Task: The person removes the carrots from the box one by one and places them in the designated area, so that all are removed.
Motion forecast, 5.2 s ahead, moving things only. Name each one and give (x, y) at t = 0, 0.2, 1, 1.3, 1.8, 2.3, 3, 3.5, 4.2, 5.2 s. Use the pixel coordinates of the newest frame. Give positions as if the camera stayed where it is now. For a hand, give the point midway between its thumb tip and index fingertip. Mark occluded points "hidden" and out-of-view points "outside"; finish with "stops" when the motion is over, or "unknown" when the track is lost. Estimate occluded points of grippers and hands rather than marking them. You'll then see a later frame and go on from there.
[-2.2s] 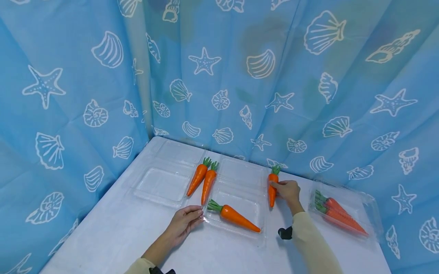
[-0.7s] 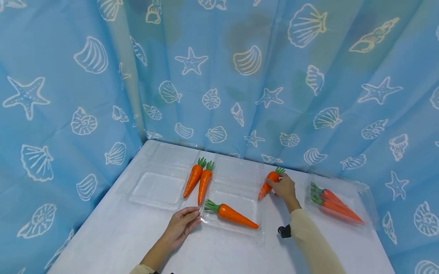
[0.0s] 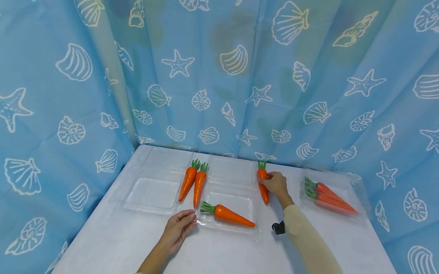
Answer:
orange toy carrot: (263, 183) (263, 183) (266, 182) (273, 179) stops
orange toy carrot: (228, 215) (228, 215) (228, 215) (228, 215) (228, 215) (228, 215) (228, 215) (229, 214) (230, 200) (261, 172)
right hand: (266, 176) (266, 177) (268, 177) (271, 171) (256, 171) (236, 202) (233, 213) (234, 214) (235, 200) (266, 170)

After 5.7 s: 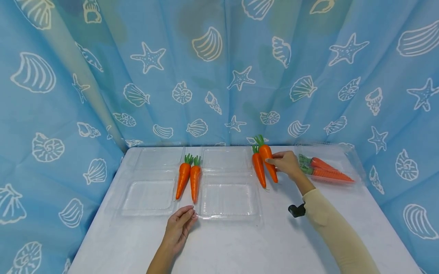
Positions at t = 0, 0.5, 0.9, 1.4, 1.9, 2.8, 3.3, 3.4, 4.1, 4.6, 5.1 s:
left hand: (197, 205) (198, 205) (198, 206) (197, 205) (197, 205) (197, 205) (197, 205) (197, 206) (183, 207) (195, 206) (197, 204)
right hand: (270, 157) (274, 161) (273, 164) (271, 165) (270, 166) (269, 167) (276, 163) (279, 162) (326, 148) (342, 159) (341, 163)

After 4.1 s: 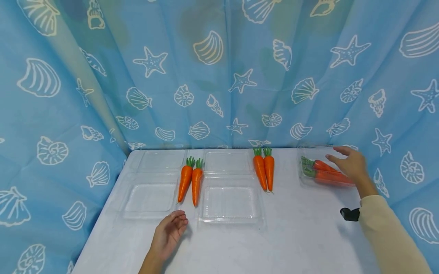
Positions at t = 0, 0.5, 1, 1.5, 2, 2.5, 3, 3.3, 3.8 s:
clear plastic clamshell box: (329, 168) (330, 168) (328, 169) (325, 170) (319, 172) (311, 174) stops
orange toy carrot: (322, 166) (323, 166) (320, 167) (318, 170) (312, 174) (304, 175) stops
orange toy carrot: (329, 177) (329, 176) (327, 178) (325, 180) (318, 184) (311, 186) stops
left hand: (184, 209) (196, 209) (198, 206) (231, 190) (261, 181) (275, 176) (282, 178) (281, 179) (284, 185)
right hand: (329, 150) (346, 161) (344, 165) (342, 167) (333, 169) (327, 170) stops

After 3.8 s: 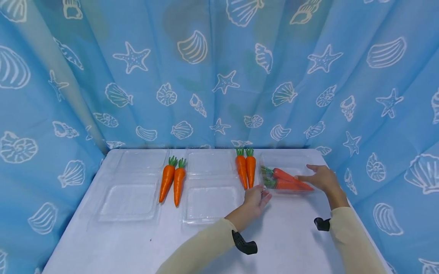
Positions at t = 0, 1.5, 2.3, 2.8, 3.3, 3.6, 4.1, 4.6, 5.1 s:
orange toy carrot: (281, 174) (277, 173) (276, 173) (276, 173) (274, 173) (274, 171) (274, 170) stops
orange toy carrot: (287, 185) (280, 184) (279, 184) (279, 185) (277, 183) (277, 180) hidden hidden hidden
right hand: (302, 170) (278, 182) (278, 185) (278, 184) (274, 182) (268, 179) stops

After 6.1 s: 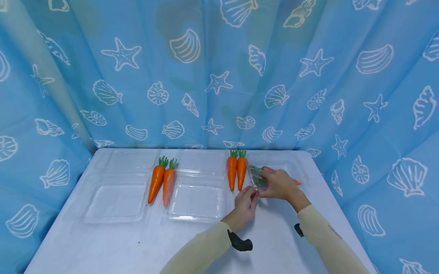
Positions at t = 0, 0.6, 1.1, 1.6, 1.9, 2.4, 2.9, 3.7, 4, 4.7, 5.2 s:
right hand: (259, 181) (259, 182) (257, 183) (257, 182) (261, 181) (265, 183) (277, 180) (287, 179) (285, 180) (286, 182) (290, 180)

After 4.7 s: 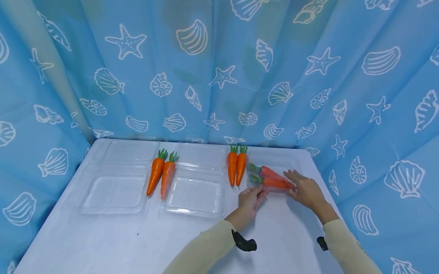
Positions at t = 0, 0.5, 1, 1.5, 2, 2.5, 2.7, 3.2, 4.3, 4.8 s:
clear plastic clamshell box: (274, 174) (274, 174) (273, 173) (273, 173) (274, 173) (273, 173) (273, 175) (273, 178) (276, 186) (279, 189)
orange toy carrot: (270, 174) (270, 173) (268, 173) (268, 173) (268, 173) (268, 173) (268, 173) (268, 176) (273, 183) (273, 189)
orange toy carrot: (274, 183) (274, 182) (272, 182) (272, 182) (272, 182) (272, 182) (272, 182) (272, 188) (276, 195) (280, 202)
left hand: (263, 184) (262, 183) (260, 183) (259, 183) (259, 183) (258, 183) (258, 185) (261, 190) (257, 191) (259, 198)
right hand: (286, 179) (289, 178) (288, 180) (290, 179) (292, 172) (305, 139) (299, 142) (273, 177) (279, 186) (279, 190)

